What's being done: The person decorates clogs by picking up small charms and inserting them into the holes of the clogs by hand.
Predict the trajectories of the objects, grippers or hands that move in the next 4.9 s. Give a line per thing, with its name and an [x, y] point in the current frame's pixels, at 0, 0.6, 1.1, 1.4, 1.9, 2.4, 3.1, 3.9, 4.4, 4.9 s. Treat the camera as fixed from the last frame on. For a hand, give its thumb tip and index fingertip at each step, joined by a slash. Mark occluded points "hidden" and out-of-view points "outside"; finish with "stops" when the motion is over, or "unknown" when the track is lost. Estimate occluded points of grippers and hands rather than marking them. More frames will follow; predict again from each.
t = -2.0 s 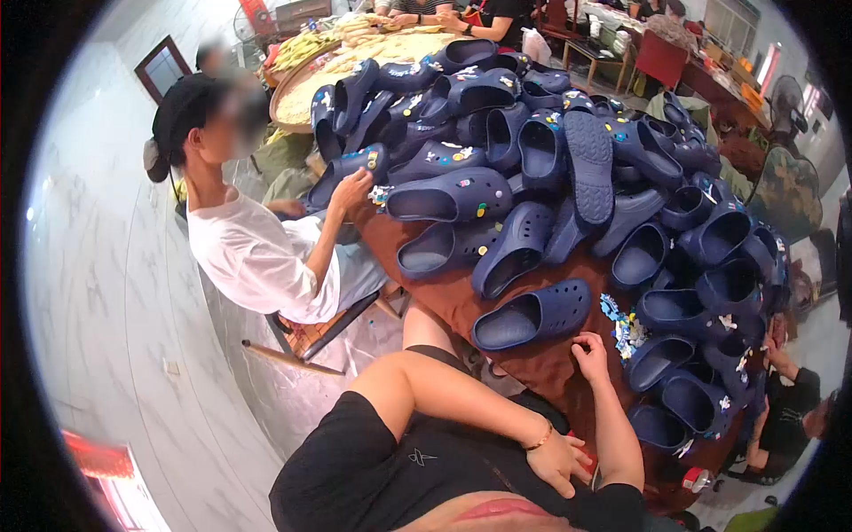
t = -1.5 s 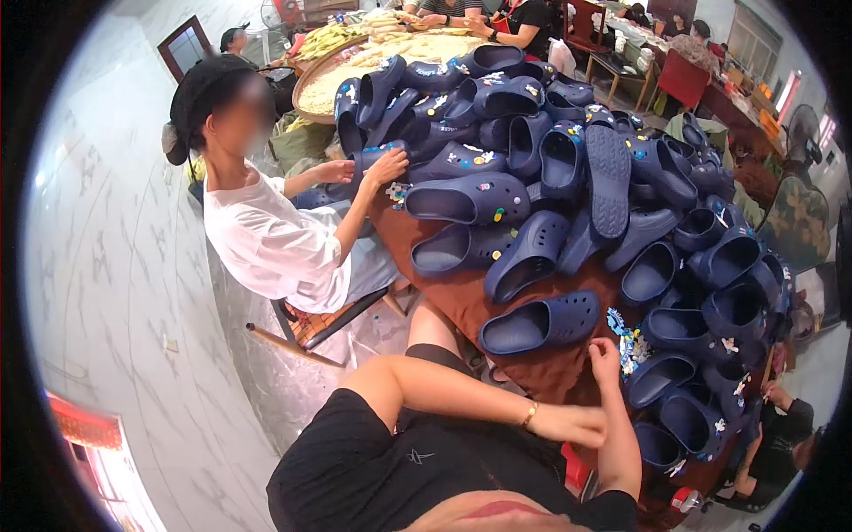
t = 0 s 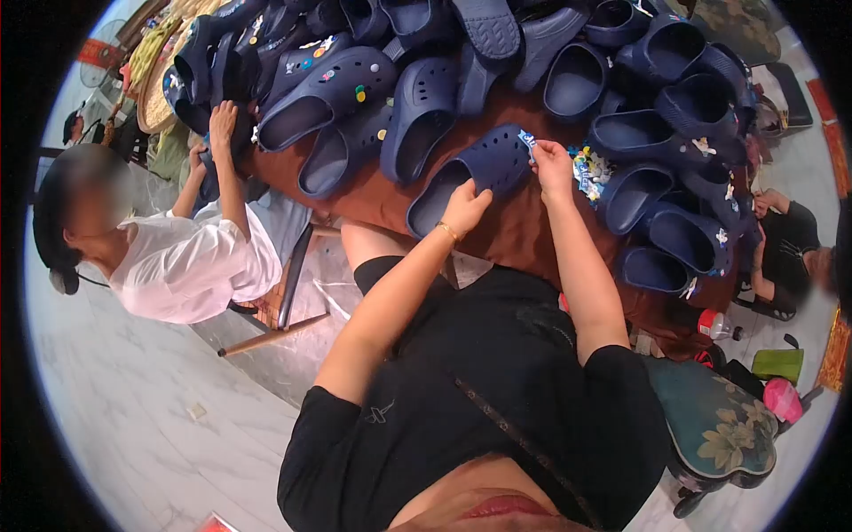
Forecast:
navy clog: [470, 180] [470, 180] [470, 179] [473, 190] [478, 192] [481, 192] [479, 194] [467, 203] stops
blue and white lettering charm: [527, 141] [514, 142] [515, 144] [524, 160] stops
white cartoon charm: hidden hidden hidden hidden hidden hidden [552, 149] [490, 157] stops
left hand: [489, 190]/[489, 184] [491, 190]/[492, 180] [492, 192]/[490, 182] [496, 202]/[492, 196] [499, 206]/[493, 201] stops
right hand: [532, 146]/[532, 144] [518, 144]/[523, 154] [518, 146]/[533, 159] [560, 185]/[571, 178] [552, 182]/[558, 174] [573, 179]/[581, 169] [567, 150]/[566, 150] [506, 158]/[498, 150] [503, 153]/[498, 150] [503, 170]/[500, 154]

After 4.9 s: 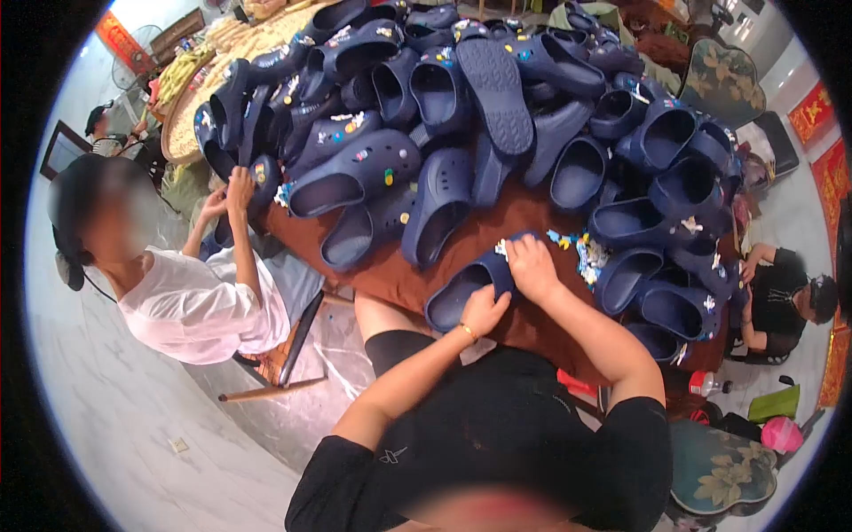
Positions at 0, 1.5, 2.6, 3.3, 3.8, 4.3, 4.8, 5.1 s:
navy clog: [477, 285] [483, 283] [489, 279] [490, 278] [490, 277] [517, 264] [674, 287] [699, 279]
blue and white lettering charm: hidden hidden hidden [520, 283] [513, 278] [523, 264] [523, 264] hidden
left hand: [509, 294]/[500, 293] [509, 293]/[501, 291] [506, 294]/[492, 297] [503, 294]/[497, 299] [501, 293]/[486, 303] [511, 277]/[516, 273] [569, 361]/[589, 324] [527, 338]/[538, 312]
right hand: [514, 260]/[511, 246] [506, 248]/[505, 229] [583, 260]/[586, 255] [523, 295]/[521, 285] [511, 297]/[513, 291] [500, 336]/[519, 304] [609, 311]/[627, 295] [675, 289]/[668, 287]

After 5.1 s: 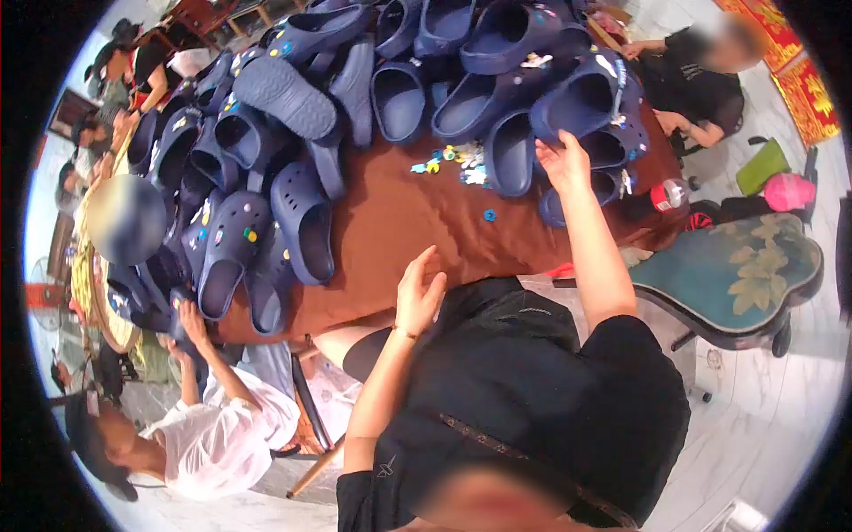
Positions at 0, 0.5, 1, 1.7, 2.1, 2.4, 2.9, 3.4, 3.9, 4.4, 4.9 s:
navy clog: [328, 168] [328, 168] [326, 161] [385, 238] [406, 249] [416, 166] [557, 52] stops
navy clog: [302, 221] [302, 221] [302, 221] [302, 221] [302, 221] [307, 224] [343, 242] [343, 241] [366, 258] stops
left hand: [440, 278]/[432, 248] [379, 271]/[375, 259] [381, 276]/[378, 260] [382, 263]/[356, 245] [365, 271]/[339, 254] [325, 267]/[290, 261] [333, 290]/[318, 273] [379, 261]/[343, 244] [357, 289]/[361, 271] [363, 259]/[361, 256] [363, 258]/[362, 256]
right hand: [560, 130]/[554, 132] [436, 185]/[433, 181] [324, 193]/[341, 176] [414, 247]/[417, 230] [423, 267]/[434, 224] [455, 183]/[461, 139] [553, 79]/[581, 65] [424, 180]/[424, 161] [431, 168]/[437, 159] [383, 213]/[386, 206] [385, 211]/[389, 202]

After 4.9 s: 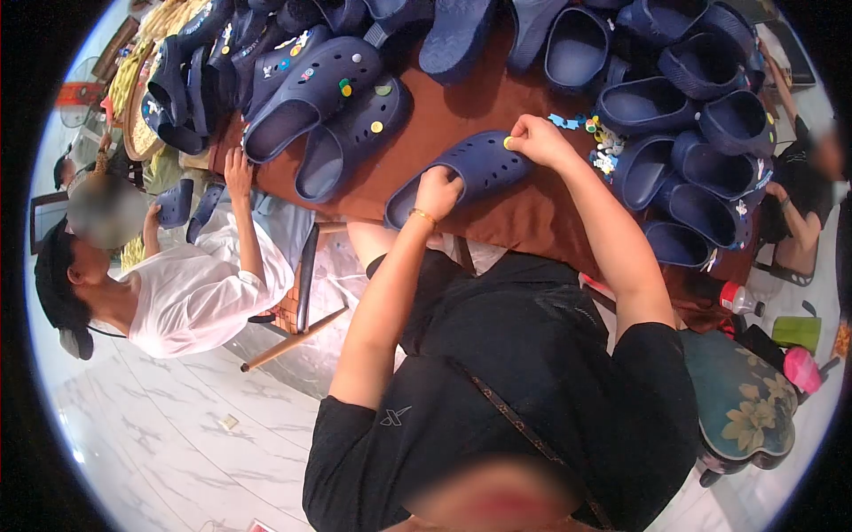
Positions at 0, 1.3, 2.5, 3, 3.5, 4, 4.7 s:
navy clog: [461, 177] [459, 173] [467, 181] [457, 193] [458, 198] [454, 187] [562, 32]
blue and white lettering charm: [564, 121] [503, 170] [506, 187] stops
blue flower charm: [597, 209] [597, 209] hidden [472, 156] stops
left hand: [462, 177]/[458, 173] [462, 177]/[450, 182] [469, 190]/[461, 191] [473, 197]/[469, 195] [475, 206]/[470, 209] [471, 185]/[458, 188] [536, 195]/[523, 144]
right hand: [511, 144]/[518, 137] [507, 167]/[504, 160] [584, 193]/[591, 189] [476, 147]/[473, 142] [475, 167]/[475, 147] [485, 150]/[492, 137] [556, 101]/[565, 82]

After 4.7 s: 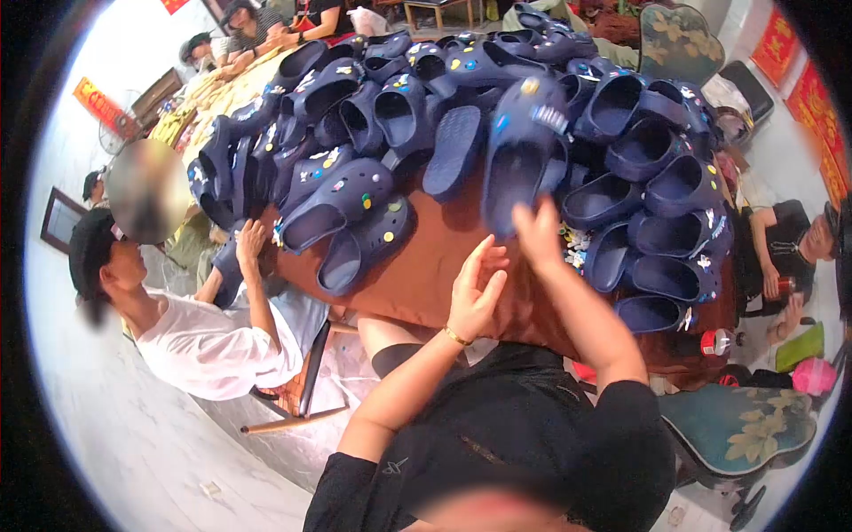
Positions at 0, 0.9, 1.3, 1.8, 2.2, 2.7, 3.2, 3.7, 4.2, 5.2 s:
navy clog: [524, 153] [478, 72] stops
navy clog: [401, 113] [388, 112] [386, 131] [436, 271] [458, 289] stops
blue and white lettering charm: hidden hidden hidden [440, 222] [440, 222] [489, 265] [466, 245] hidden hidden [552, 240]
left hand: [502, 275]/[491, 239] [432, 291]/[431, 271] [434, 291]/[431, 273] [434, 290]/[415, 265] [441, 286]/[435, 267] stops
right hand: [517, 207]/[524, 192] [397, 135]/[420, 136] [411, 166]/[410, 170] [488, 320]/[487, 305] [500, 268]/[497, 242] [489, 271]/[494, 258] [471, 251]/[468, 242] [471, 245]/[466, 239] [473, 248]/[466, 244] [456, 265]/[446, 259]

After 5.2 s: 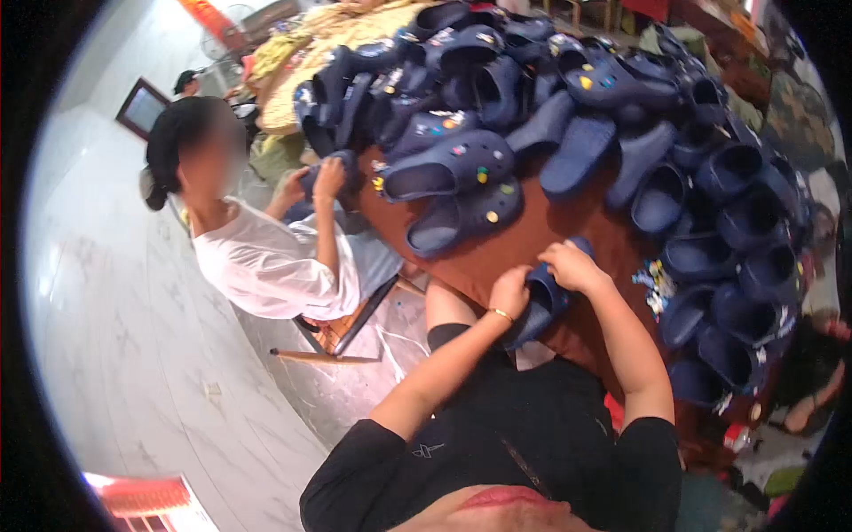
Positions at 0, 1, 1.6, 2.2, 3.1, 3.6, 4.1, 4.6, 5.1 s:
right hand: [551, 269]/[542, 259] [582, 260]/[587, 253] [584, 256]/[591, 245] [595, 250]/[595, 252] [582, 253]/[586, 238] [583, 253]/[593, 255] [580, 257]/[594, 253] [643, 267]/[646, 261] [639, 280]/[643, 273]

